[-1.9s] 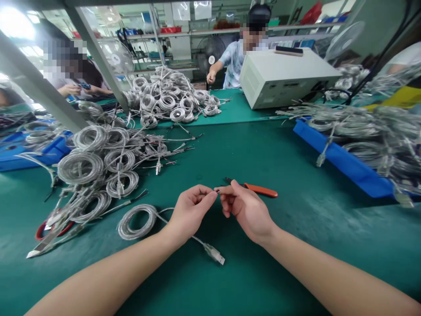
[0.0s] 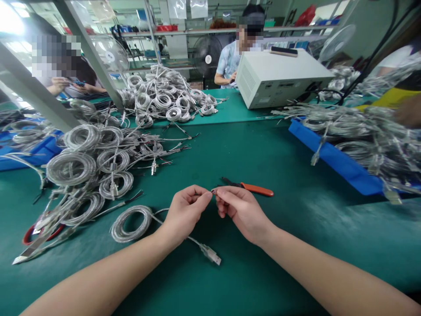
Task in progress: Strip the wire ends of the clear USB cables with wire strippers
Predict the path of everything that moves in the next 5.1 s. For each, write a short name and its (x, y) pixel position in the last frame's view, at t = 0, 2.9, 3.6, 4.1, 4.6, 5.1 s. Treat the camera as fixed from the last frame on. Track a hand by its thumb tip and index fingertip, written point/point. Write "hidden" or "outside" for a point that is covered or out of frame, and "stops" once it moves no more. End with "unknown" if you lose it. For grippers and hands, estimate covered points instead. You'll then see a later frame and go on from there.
orange-handled wire strippers: (246, 188) (246, 188) (246, 188) (243, 196) (212, 197) (212, 198)
coiled clear USB cable: (136, 224) hidden (163, 219) (128, 232) (128, 224) (134, 219)

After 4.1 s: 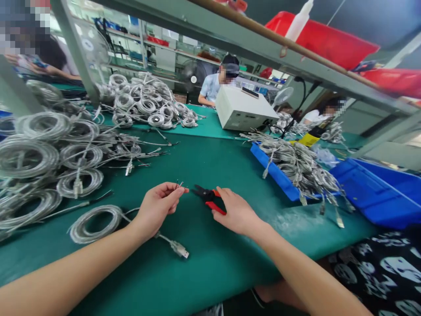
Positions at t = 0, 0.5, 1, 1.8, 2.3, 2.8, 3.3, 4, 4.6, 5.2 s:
orange-handled wire strippers: (212, 198) (187, 196) (186, 198) (186, 198) (186, 198) (186, 198) (186, 198) (186, 197) (186, 197) (187, 194)
coiled clear USB cable: (101, 225) (101, 217) (107, 214) stops
left hand: (186, 186)/(184, 191) (173, 174)/(166, 181) stops
right hand: (213, 210)/(213, 190) (189, 193)/(184, 206) (188, 194)/(186, 207) (186, 198)/(187, 211) (186, 198)/(187, 211) (186, 197)/(187, 210) (185, 197)/(186, 209) (185, 197)/(187, 210) (185, 197)/(187, 209) (185, 199)/(183, 198)

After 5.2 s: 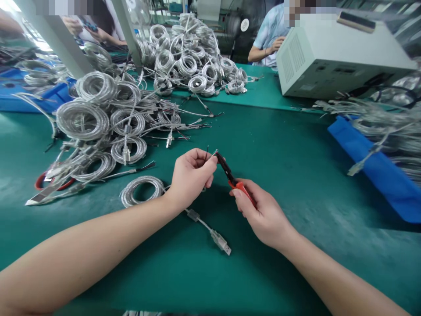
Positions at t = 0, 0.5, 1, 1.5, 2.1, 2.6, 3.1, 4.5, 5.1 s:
orange-handled wire strippers: (236, 183) (241, 178) (238, 183) (238, 185) (249, 180) (253, 177) stops
coiled clear USB cable: (146, 193) (144, 191) (143, 193) (142, 193) (145, 193) (148, 196) (147, 198) (154, 209) (196, 237)
left hand: (217, 155)/(212, 162) (222, 155)/(215, 162) (222, 156)/(211, 163) (223, 156)/(209, 165) (229, 163)/(229, 163) (247, 185)/(236, 188) (250, 186)/(239, 192) (243, 162)/(239, 165) (218, 153)/(219, 156)
right hand: (233, 189)/(228, 185) (240, 189)/(238, 175) (236, 193)/(232, 185) (232, 197)/(231, 192) (243, 190)/(248, 167) (244, 185)/(241, 188) (245, 182)/(245, 189) (212, 205)/(208, 216) (223, 185)/(221, 200)

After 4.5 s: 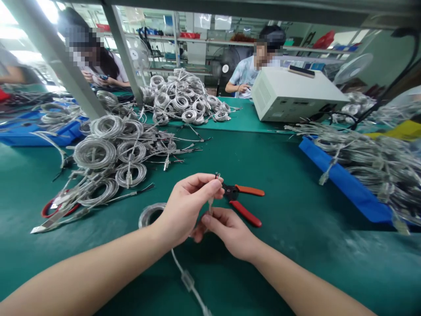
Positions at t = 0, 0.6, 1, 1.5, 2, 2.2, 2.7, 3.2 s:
coiled clear USB cable: (158, 221) (192, 248) stops
left hand: (221, 180)/(220, 182) (206, 174)/(207, 176) (207, 175)/(208, 176) (208, 175)/(207, 174) (207, 174)/(208, 174) (209, 176)/(210, 176) (208, 176)/(209, 177) (212, 179)/(216, 179)
right hand: (202, 216)/(201, 227) (212, 200)/(212, 214) (213, 200)/(213, 213) (213, 200)/(212, 214) (214, 198)/(211, 207) stops

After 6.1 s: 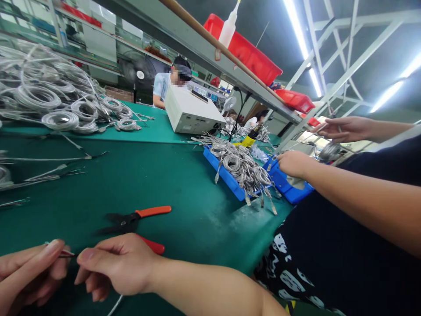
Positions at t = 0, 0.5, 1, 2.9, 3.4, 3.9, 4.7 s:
coiled clear USB cable: (113, 305) outside outside (117, 293) (120, 288) (28, 272) outside

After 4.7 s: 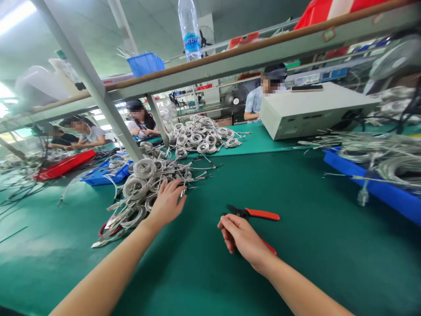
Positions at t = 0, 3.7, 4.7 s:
coiled clear USB cable: hidden (226, 233) (202, 239)
left hand: (183, 195)/(185, 188) (239, 205)/(240, 214) (216, 252)/(217, 222)
right hand: (219, 215)/(220, 228) (235, 207)/(222, 219) (226, 211)/(220, 225)

